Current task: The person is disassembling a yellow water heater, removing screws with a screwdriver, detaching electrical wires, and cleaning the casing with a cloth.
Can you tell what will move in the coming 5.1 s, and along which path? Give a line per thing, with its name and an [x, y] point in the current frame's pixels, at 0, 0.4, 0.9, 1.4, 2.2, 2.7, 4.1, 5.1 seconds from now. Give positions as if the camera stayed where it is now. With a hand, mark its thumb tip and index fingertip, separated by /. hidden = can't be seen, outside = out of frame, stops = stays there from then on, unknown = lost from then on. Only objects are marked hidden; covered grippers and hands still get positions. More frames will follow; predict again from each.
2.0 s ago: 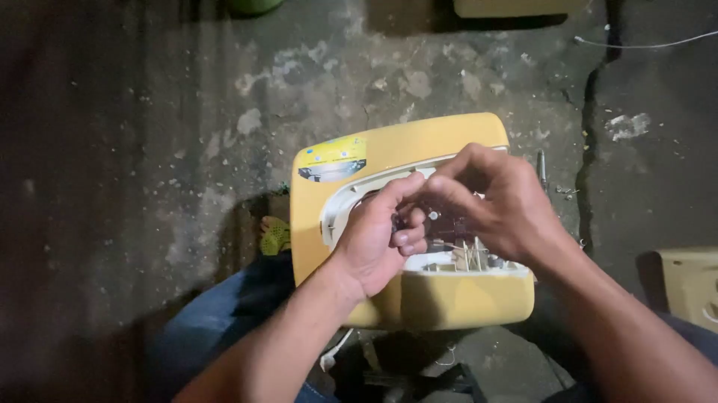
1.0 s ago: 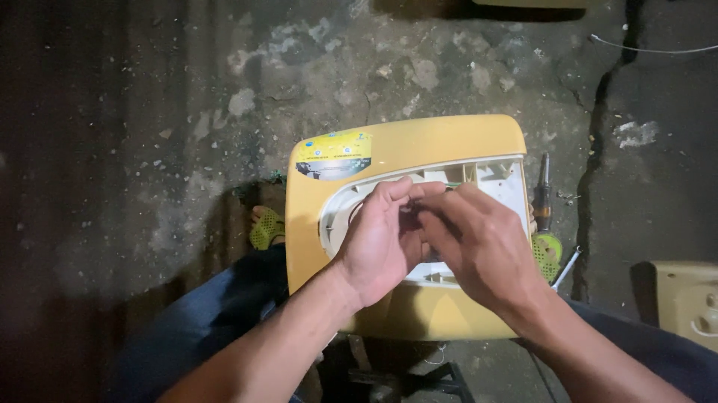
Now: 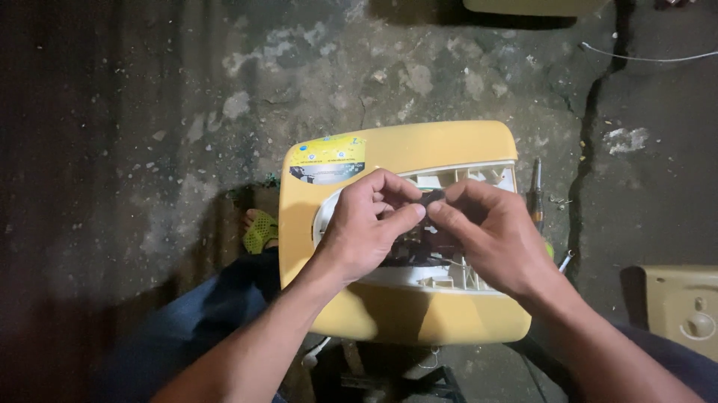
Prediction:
left hand: [416, 215]/[414, 200] [397, 228]/[401, 219] [399, 234]/[402, 224] [410, 238]/[413, 223] [406, 249]/[406, 233] [409, 244]/[409, 231] [377, 205]/[383, 176] [394, 233]/[421, 182]
right hand: [435, 212]/[432, 215] [465, 194]/[467, 181] [470, 184]/[474, 181] [469, 196]/[469, 189] [472, 211]/[475, 200] [484, 195]/[487, 181] [591, 127]/[601, 126] [415, 261]/[420, 237]

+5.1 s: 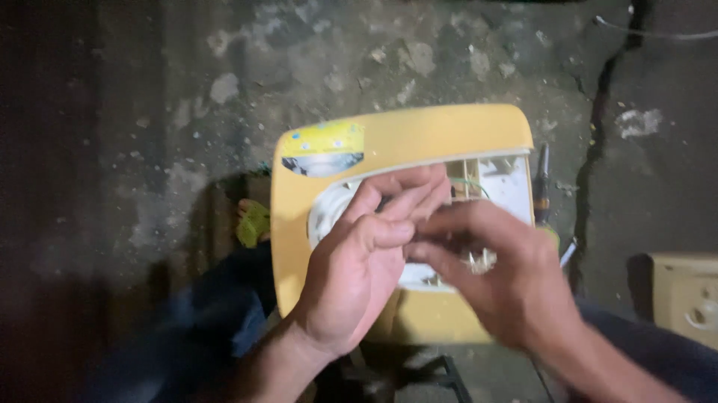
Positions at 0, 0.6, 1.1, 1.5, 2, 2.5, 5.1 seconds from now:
black and orange screwdriver: [542, 188] [542, 188] [542, 188] [542, 188] [542, 188] [542, 188] [558, 114]
left hand: [396, 237]/[427, 179] [496, 172]/[519, 126] [449, 158]/[476, 175] [419, 171]/[441, 168] [398, 190]/[408, 183] [375, 173]/[392, 176] [359, 178]/[362, 171]
right hand: [417, 262]/[423, 236] [501, 175]/[503, 163] [499, 192]/[506, 172] [542, 151]/[553, 129] [441, 187]/[454, 174] [444, 200]/[443, 195] [654, 162]/[623, 198]

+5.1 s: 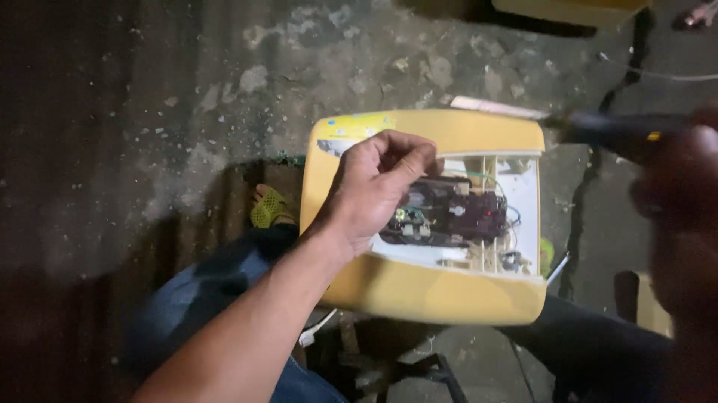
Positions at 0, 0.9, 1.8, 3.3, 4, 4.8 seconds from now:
black and orange screwdriver: [583, 125] [542, 163] [560, 170] [440, 176] [437, 173] [458, 175]
left hand: [430, 156]/[429, 153] [403, 160]/[410, 153] [450, 222]/[458, 193] [432, 218]/[435, 167] [434, 219]/[439, 174] [438, 214]/[455, 192]
right hand: [673, 154]/[647, 183] [608, 141]/[612, 136] [584, 139]/[639, 112] [465, 201]/[461, 157] [470, 194]/[467, 148] [459, 204]/[495, 157]

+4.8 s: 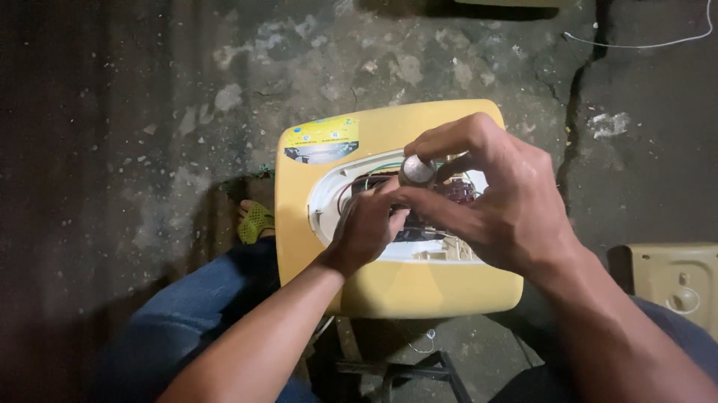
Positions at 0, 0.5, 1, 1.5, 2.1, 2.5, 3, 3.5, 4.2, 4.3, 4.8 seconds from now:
black and orange screwdriver: [414, 175] [412, 171] [416, 164] [404, 177] [458, 158] [451, 162] [443, 178] [439, 167] [409, 196] [409, 201] [443, 164]
left hand: [403, 214]/[415, 192] [397, 217]/[399, 207] [401, 217]/[404, 205] [401, 215]/[402, 204] [406, 206]/[398, 191] [404, 212]/[398, 195] [412, 207]/[416, 214] [406, 213]/[413, 210] [410, 217]/[406, 208] [410, 216]/[407, 206] [412, 217]/[411, 206]
right hand: [399, 202]/[421, 154] [398, 187]/[421, 141] [412, 184]/[432, 135] [400, 204]/[413, 152] [411, 199]/[410, 184] [412, 198]/[423, 181] [410, 197]/[406, 179] [424, 200]/[439, 130] [398, 228]/[396, 167] [397, 232]/[393, 177] [433, 183]/[452, 127]

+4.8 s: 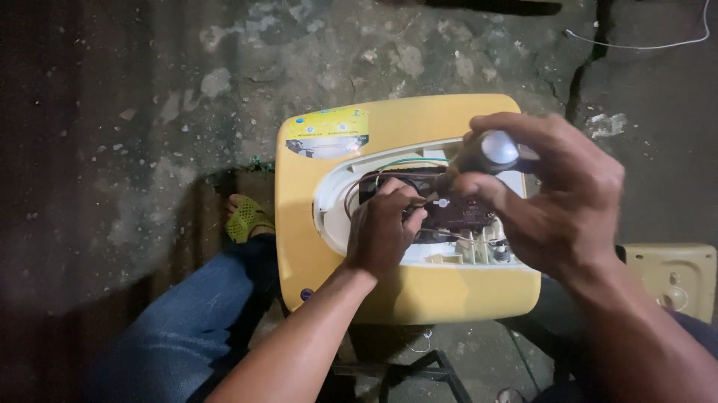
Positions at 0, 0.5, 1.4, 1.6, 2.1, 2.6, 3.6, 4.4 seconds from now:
black and orange screwdriver: [471, 165] [473, 165] [570, 171] [511, 189] [478, 196] [467, 189] [473, 183] [441, 184]
small black plastic clamp: hidden hidden hidden hidden [423, 156] [417, 142] [417, 133] hidden
left hand: [419, 217]/[419, 206] [417, 216]/[417, 206] [406, 225]/[416, 208] [392, 219]/[392, 202] [400, 165]/[397, 154] [391, 157]/[395, 145] [387, 155]/[388, 140] [407, 196]/[416, 177]
right hand: [459, 184]/[483, 126] [459, 179]/[485, 126] [650, 64]/[576, 79] [466, 151]/[481, 152] [440, 177]/[441, 174] [427, 162]/[430, 156] [441, 149]/[440, 140] [414, 208]/[420, 177]

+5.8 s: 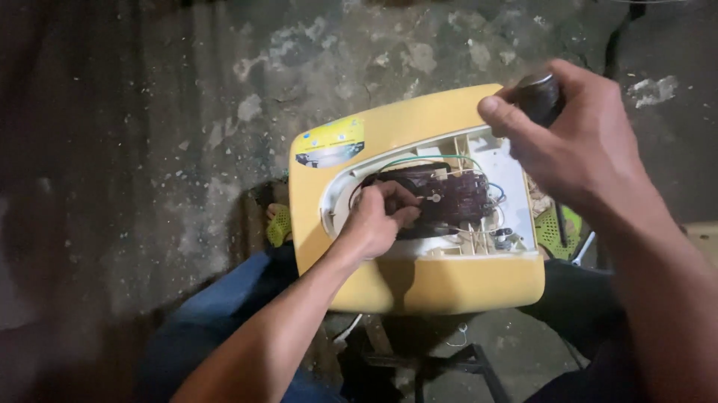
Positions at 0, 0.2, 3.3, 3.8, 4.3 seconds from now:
black and orange screwdriver: [544, 129] [546, 137] hidden [473, 207] [466, 205]
left hand: [413, 218]/[412, 212] [406, 216]/[406, 210] [398, 219]/[400, 203] [393, 210]/[399, 215] [399, 201]/[401, 210]
right hand: [487, 111]/[507, 107] [485, 125]/[507, 117] [545, 233]/[553, 243] [436, 222]/[427, 194] [423, 214]/[422, 182]

